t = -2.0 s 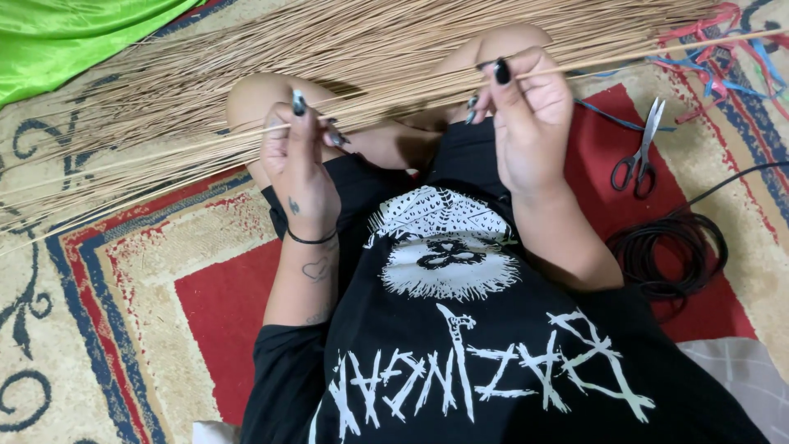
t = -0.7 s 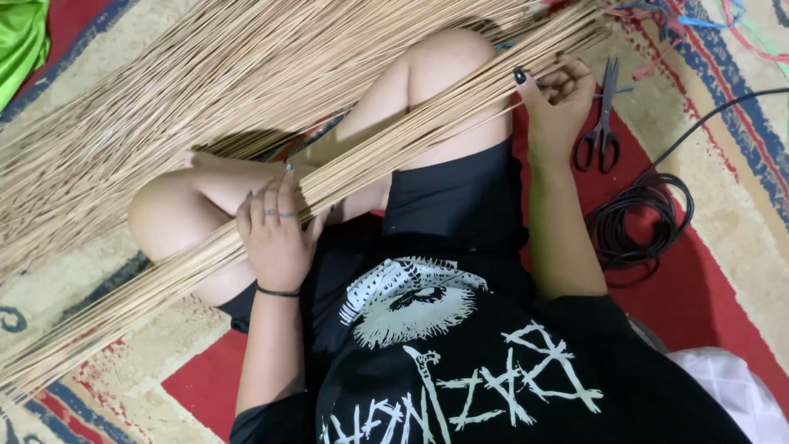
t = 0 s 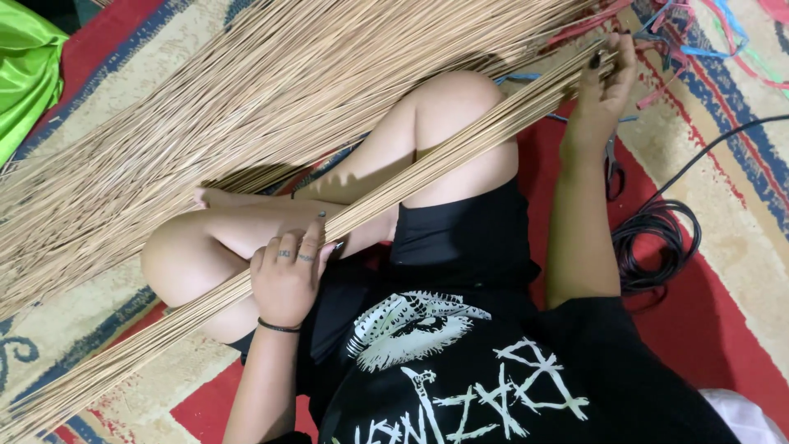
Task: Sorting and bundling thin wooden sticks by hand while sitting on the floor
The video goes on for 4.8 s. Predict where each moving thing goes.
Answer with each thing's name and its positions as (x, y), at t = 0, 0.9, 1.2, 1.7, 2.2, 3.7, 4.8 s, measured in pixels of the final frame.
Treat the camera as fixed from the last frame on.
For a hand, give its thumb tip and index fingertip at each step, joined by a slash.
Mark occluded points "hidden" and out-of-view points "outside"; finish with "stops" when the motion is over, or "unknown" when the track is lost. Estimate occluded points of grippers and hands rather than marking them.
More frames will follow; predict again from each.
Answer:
bundle of thin wooden sticks: (318, 237) (312, 242) (310, 244) (306, 245) (300, 249) (254, 296) (254, 296)
single thin wooden stick: hidden hidden hidden hidden hidden (184, 365) outside
left hand: (333, 244)/(318, 218) (332, 246)/(316, 222) (333, 242)/(320, 227) (350, 248)/(319, 225) (314, 248)/(307, 215) (146, 378)/(174, 352) outside
right hand: (595, 62)/(628, 37) (640, 7)/(545, 41) (647, 4)/(552, 27) (411, 50)/(398, 21) (408, 48)/(406, 50) (455, 223)/(456, 225) (582, 309)/(547, 283)

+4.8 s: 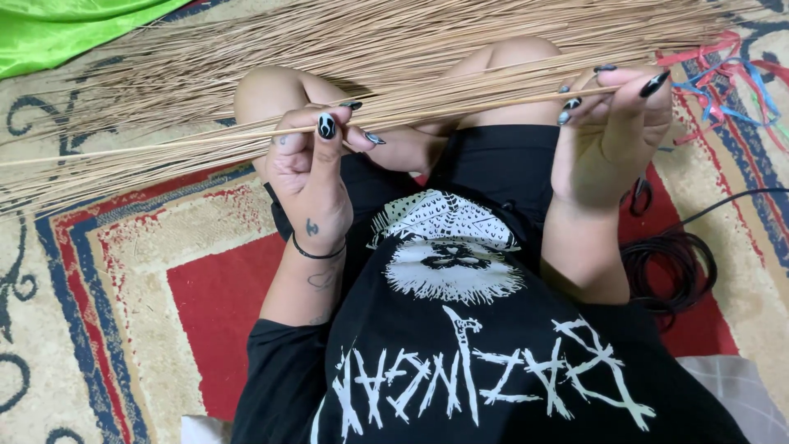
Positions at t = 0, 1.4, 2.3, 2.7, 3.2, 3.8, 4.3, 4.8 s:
single thin wooden stick: (296, 130) (379, 105) (421, 127) (423, 122) (431, 129) (425, 122) (431, 127) (436, 132)
left hand: (329, 125)/(342, 116) (288, 115)/(310, 115) (356, 129)/(384, 125) (324, 126)/(354, 119) (382, 131)/(411, 127) (366, 122)/(396, 115) (391, 130)/(420, 121) (406, 133)/(434, 125)
right hand: (634, 89)/(606, 87) (635, 80)/(601, 92) (554, 110)/(538, 113) (557, 109)/(538, 109) (538, 114)/(525, 113) (568, 106)/(542, 110) (552, 109)/(530, 113) (532, 116)/(500, 124)

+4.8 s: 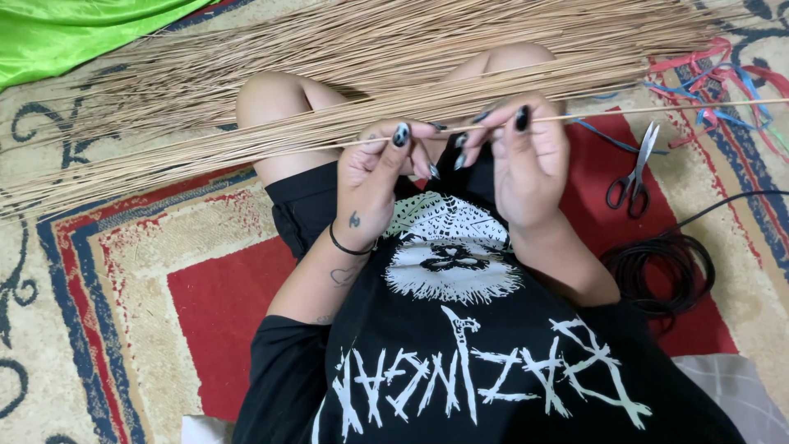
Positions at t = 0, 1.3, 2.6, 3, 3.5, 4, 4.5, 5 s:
single thin wooden stick: (432, 132) (431, 117) (439, 132) (441, 133) (436, 118) (428, 121) (359, 150) (339, 121)
left hand: (402, 133)/(429, 126) (346, 127)/(374, 117) (385, 132)/(405, 135) (391, 129)/(414, 133) (349, 118)/(365, 142) (353, 119)/(379, 142) (374, 129)/(385, 150) (366, 109)/(374, 129)
right hand: (524, 115)/(494, 124) (543, 101)/(532, 106) (504, 119)/(492, 126) (514, 111)/(495, 125) (588, 95)/(571, 109) (555, 92)/(546, 101) (505, 108)/(494, 115) (620, 61)/(601, 62)

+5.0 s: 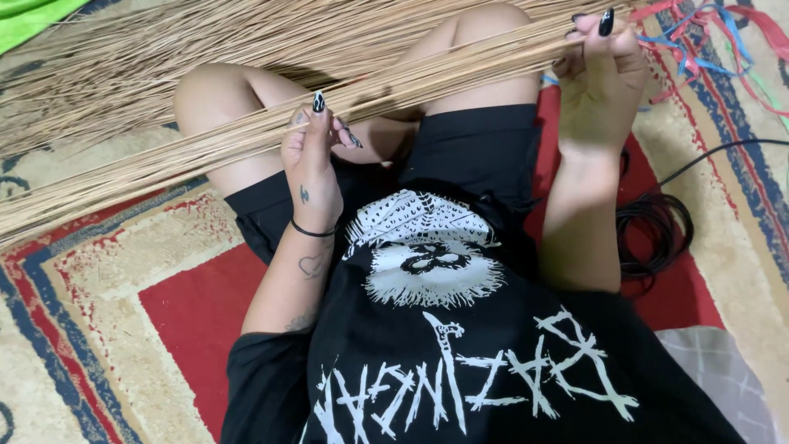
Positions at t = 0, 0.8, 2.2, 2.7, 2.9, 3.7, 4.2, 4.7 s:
single thin wooden stick: (290, 127) (271, 116) (348, 93) (378, 84) (387, 78) (390, 99) stops
left hand: (320, 108)/(332, 129) (250, 110)/(268, 110) (209, 116)/(220, 124) (235, 113)/(247, 111) (233, 114)/(241, 103) (270, 117)/(287, 108) (277, 111)/(302, 112) (300, 111)/(326, 128)
right hand: (601, 32)/(580, 33) (575, 59)/(576, 48) (662, 37)/(671, 13) (560, 41)/(572, 24) (549, 37)/(562, 12) (519, 55)/(529, 44) (504, 73)/(513, 67) (503, 72)/(515, 63)

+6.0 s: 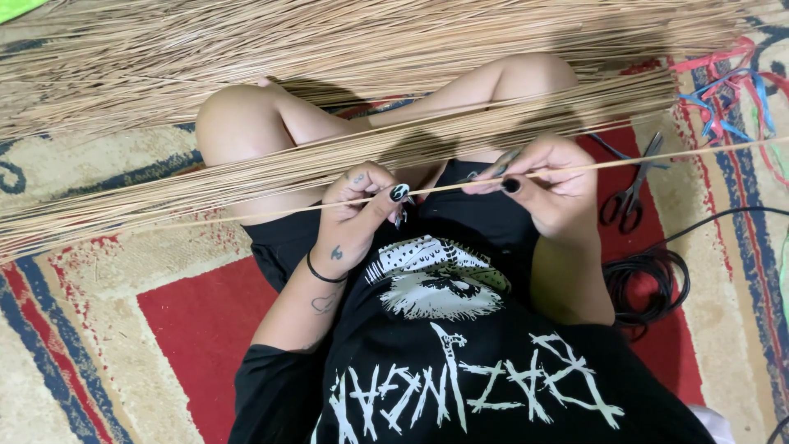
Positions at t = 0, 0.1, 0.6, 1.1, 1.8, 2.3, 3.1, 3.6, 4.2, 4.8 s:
single thin wooden stick: (444, 187) (445, 191) (443, 185) (444, 191) (456, 184) (461, 185) (468, 184) (466, 180) (457, 180) (433, 149)
left hand: (402, 190)/(398, 204) (391, 184)/(390, 202) (388, 183)/(405, 202) (370, 181)/(393, 205) (390, 185)/(392, 205) (398, 187)/(394, 201) (351, 175)/(374, 209) (339, 171)/(355, 202) (374, 172)/(377, 208) (255, 162)/(273, 177)
right hand: (505, 187)/(513, 176) (491, 193)/(500, 184) (488, 185)/(500, 174) (504, 183)/(520, 168) (537, 169)/(556, 153) (535, 172)/(551, 153) (532, 186)/(550, 175) (505, 188)/(514, 179) (470, 194)/(479, 183) (549, 140)/(551, 129)

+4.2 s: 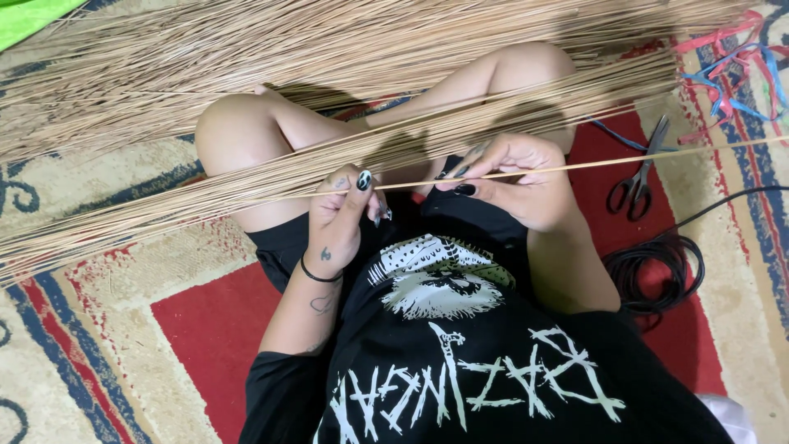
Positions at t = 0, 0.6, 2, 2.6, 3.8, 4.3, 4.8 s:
bundle of thin wooden sticks: (345, 158) (345, 158) (345, 158) (345, 158) (363, 170) (357, 171) (353, 173)
single thin wooden stick: (450, 180) (425, 150) (424, 175) (398, 164) hidden hidden hidden
left hand: (368, 176)/(373, 211) (250, 173)/(268, 186) (339, 169)/(364, 201) (339, 169)/(345, 191) (403, 178)/(372, 137) (390, 160)/(382, 134) (386, 159)/(365, 149)
right hand: (463, 194)/(472, 182) (542, 134)/(544, 122) (470, 168)/(477, 156) (518, 130)/(513, 125) (607, 94)/(688, 68) (662, 65)/(682, 46) (704, 39)/(689, 82)

